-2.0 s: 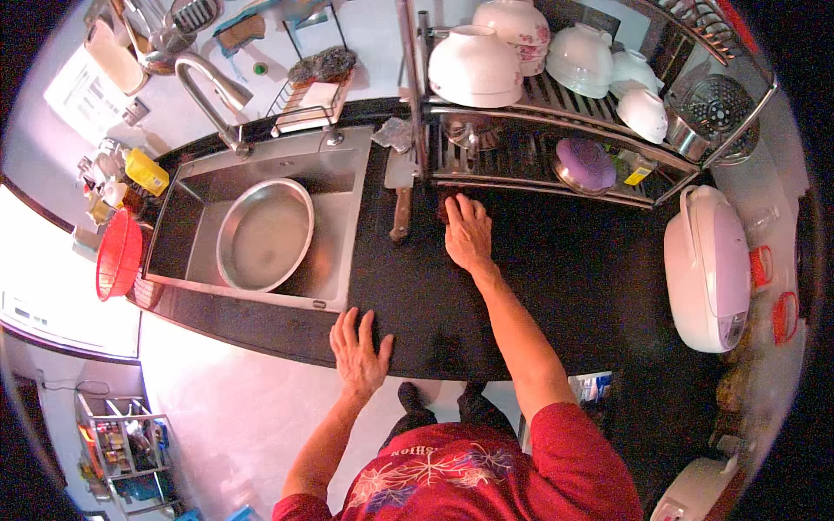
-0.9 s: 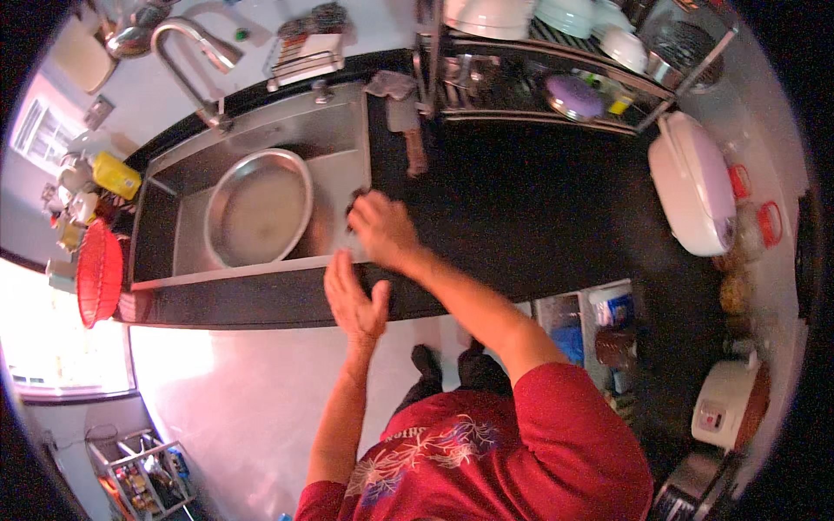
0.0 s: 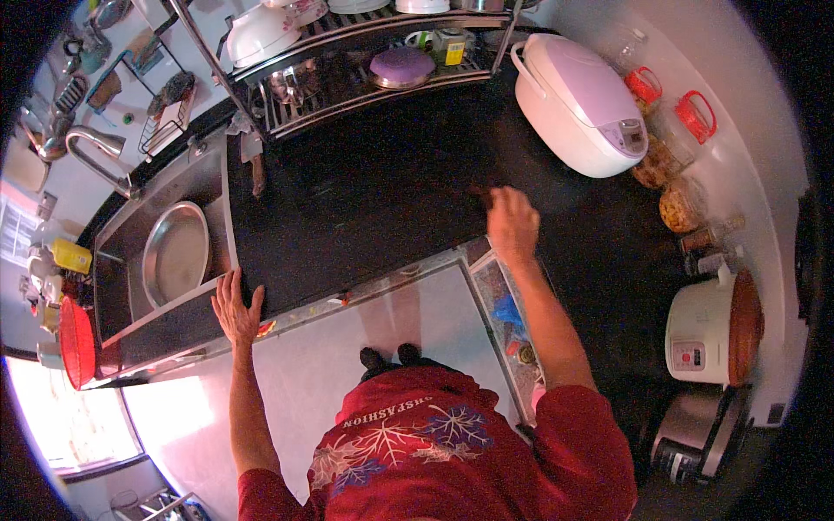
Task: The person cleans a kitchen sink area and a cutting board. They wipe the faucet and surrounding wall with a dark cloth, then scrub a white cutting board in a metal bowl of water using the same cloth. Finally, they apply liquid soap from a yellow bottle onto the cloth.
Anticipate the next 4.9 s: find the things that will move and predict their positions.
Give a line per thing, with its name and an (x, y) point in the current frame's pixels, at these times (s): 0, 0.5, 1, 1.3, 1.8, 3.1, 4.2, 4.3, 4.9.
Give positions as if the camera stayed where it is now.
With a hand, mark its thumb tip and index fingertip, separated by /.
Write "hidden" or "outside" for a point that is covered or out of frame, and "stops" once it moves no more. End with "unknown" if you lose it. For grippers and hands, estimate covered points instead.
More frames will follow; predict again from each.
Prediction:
dark brown cloth: (487, 198) (477, 180) (241, 267) (230, 266) (226, 172) (236, 267) (216, 285) (193, 295) (178, 127)
left hand: (259, 290)/(237, 269) (265, 289)/(239, 269) (204, 308)/(190, 295) (190, 322)/(178, 308) (186, 326)/(177, 311) (189, 329)/(176, 311) (139, 334)/(133, 327) (141, 336)/(134, 326) (145, 342)/(135, 332)
right hand: (497, 208)/(500, 191) (476, 193)/(484, 173) (251, 287)/(248, 269) (242, 271)/(236, 256) (232, 179)/(227, 164) (241, 273)/(238, 259) (218, 290)/(221, 280) (196, 297)/(198, 292) (171, 128)/(185, 113)

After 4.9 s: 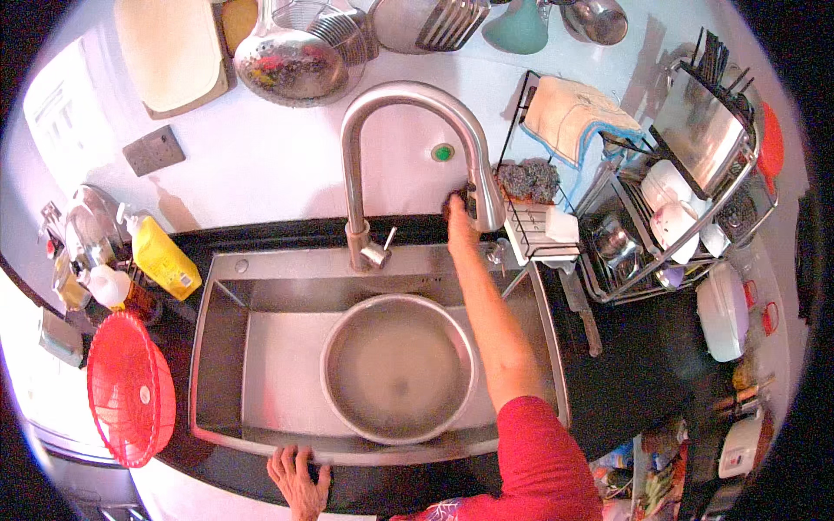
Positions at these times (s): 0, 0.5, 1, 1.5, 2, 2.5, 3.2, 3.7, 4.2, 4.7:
dark brown cloth: (456, 202) (430, 188) (376, 166) (456, 104) (398, 121) (394, 140) (383, 127) (391, 209) (437, 93) (465, 198)
right hand: (449, 199)/(471, 190) (423, 194)/(436, 181) (365, 183)/(367, 172) (442, 112)/(448, 106) (403, 125)/(404, 116) (400, 158)/(392, 139) (367, 140)/(368, 122) (397, 226)/(392, 220) (439, 113)/(447, 92) (453, 214)/(464, 208)

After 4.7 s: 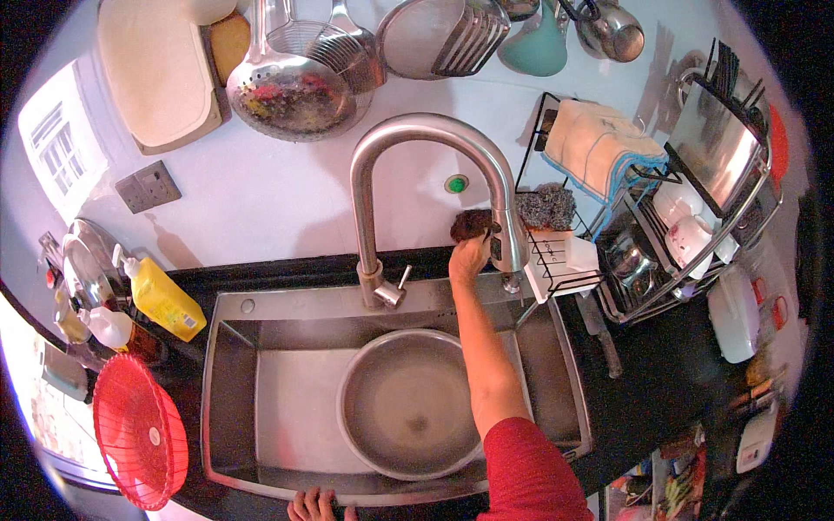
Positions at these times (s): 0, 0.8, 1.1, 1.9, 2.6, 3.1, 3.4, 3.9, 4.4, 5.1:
dark brown cloth: (472, 225) (397, 237) (344, 204) (425, 247) (433, 285) (362, 312) (313, 309) (323, 223) (282, 209) (273, 192)
right hand: (460, 242)/(472, 236) (401, 243)/(413, 233) (360, 214)/(362, 198) (445, 256)/(434, 243) (442, 300)/(440, 291) (360, 334)/(362, 318) (322, 317)/(323, 310) (326, 228)/(336, 219) (300, 198)/(309, 185) (296, 171)/(304, 152)

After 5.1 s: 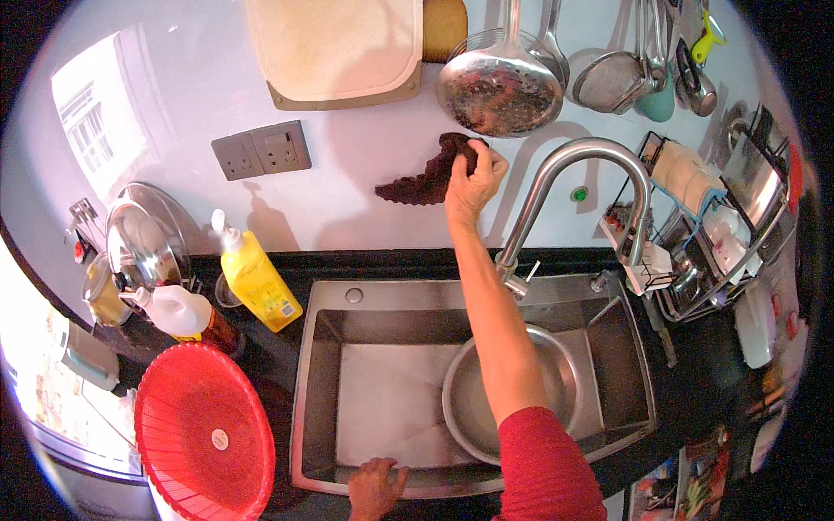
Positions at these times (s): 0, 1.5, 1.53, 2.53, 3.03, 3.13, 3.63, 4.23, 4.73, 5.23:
dark brown cloth: (433, 176) (345, 199) (341, 207) (436, 278) (322, 279) (323, 280) (432, 288) (342, 318) (299, 413) (407, 468)
left hand: (408, 473)/(395, 465) (411, 471)/(399, 465) (411, 471)/(399, 465) (411, 473)/(401, 466) (412, 475)/(401, 467) (410, 474)/(399, 467) (406, 470)/(393, 465) (402, 465)/(390, 461) (385, 468)/(354, 451) (377, 460)/(364, 449)
right hand: (459, 159)/(474, 143) (331, 213)/(317, 207) (328, 224)/(314, 218) (447, 283)/(441, 271) (326, 298)/(318, 288) (331, 295)/(328, 286) (449, 294)/(441, 280) (358, 318)/(347, 305) (320, 431)/(304, 421) (427, 470)/(413, 467)

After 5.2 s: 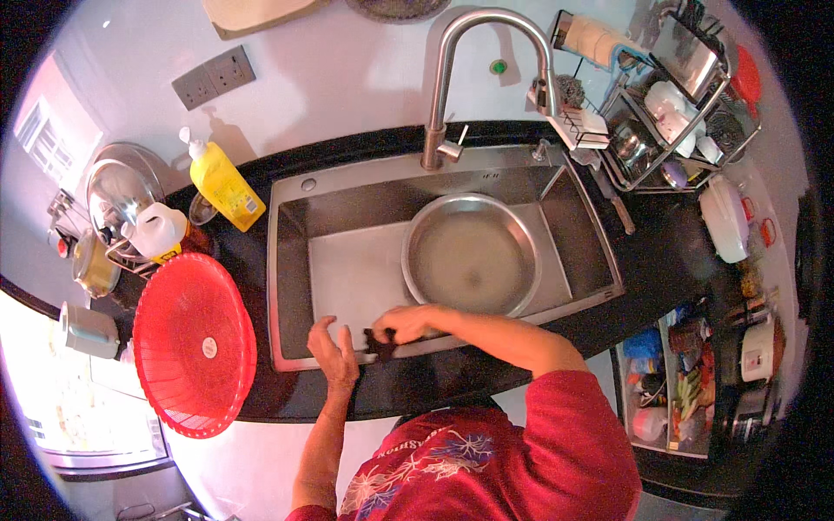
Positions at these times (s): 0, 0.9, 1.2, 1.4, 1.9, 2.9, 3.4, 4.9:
dark brown cloth: (379, 343) (445, 258) (445, 258) (445, 258) (445, 258) (452, 264) (454, 267) (461, 258)
white cutting board with grey rim: (258, 12) (258, 12) outside outside outside (407, 273) (350, 289) (434, 274)
left hand: (344, 328)/(332, 320) (377, 332)/(365, 335) (376, 332)/(364, 334) (379, 333)/(367, 334) (378, 333)/(366, 336) (281, 319)/(300, 297) (290, 327)/(295, 320) (402, 298)/(390, 287)
right hand: (396, 339)/(383, 338) (318, 29)/(328, 28) (304, 10)/(313, 14) (288, 7)/(294, 9) outside (467, 208)/(456, 213) (446, 280)/(437, 264) (465, 264)/(466, 247)

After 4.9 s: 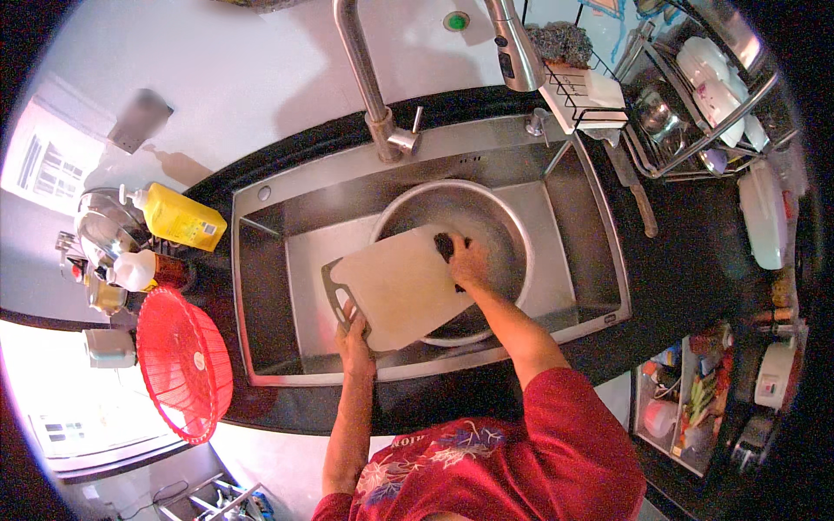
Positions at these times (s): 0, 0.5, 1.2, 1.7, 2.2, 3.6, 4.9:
dark brown cloth: (448, 250) (365, 297) (456, 234) (351, 274) (408, 258) (409, 301) (342, 284)
left hand: (364, 314)/(355, 298) (361, 315)/(352, 298) (367, 315)/(346, 300) (369, 315)/(352, 298) (370, 318)/(349, 298) (364, 314)/(342, 294) (341, 307)/(349, 295)
right hand: (454, 257)/(456, 237) (370, 319)/(358, 304) (451, 236)/(449, 215) (349, 277)/(350, 265) (406, 242)/(409, 230) (422, 314)/(423, 297) (340, 292)/(338, 274)

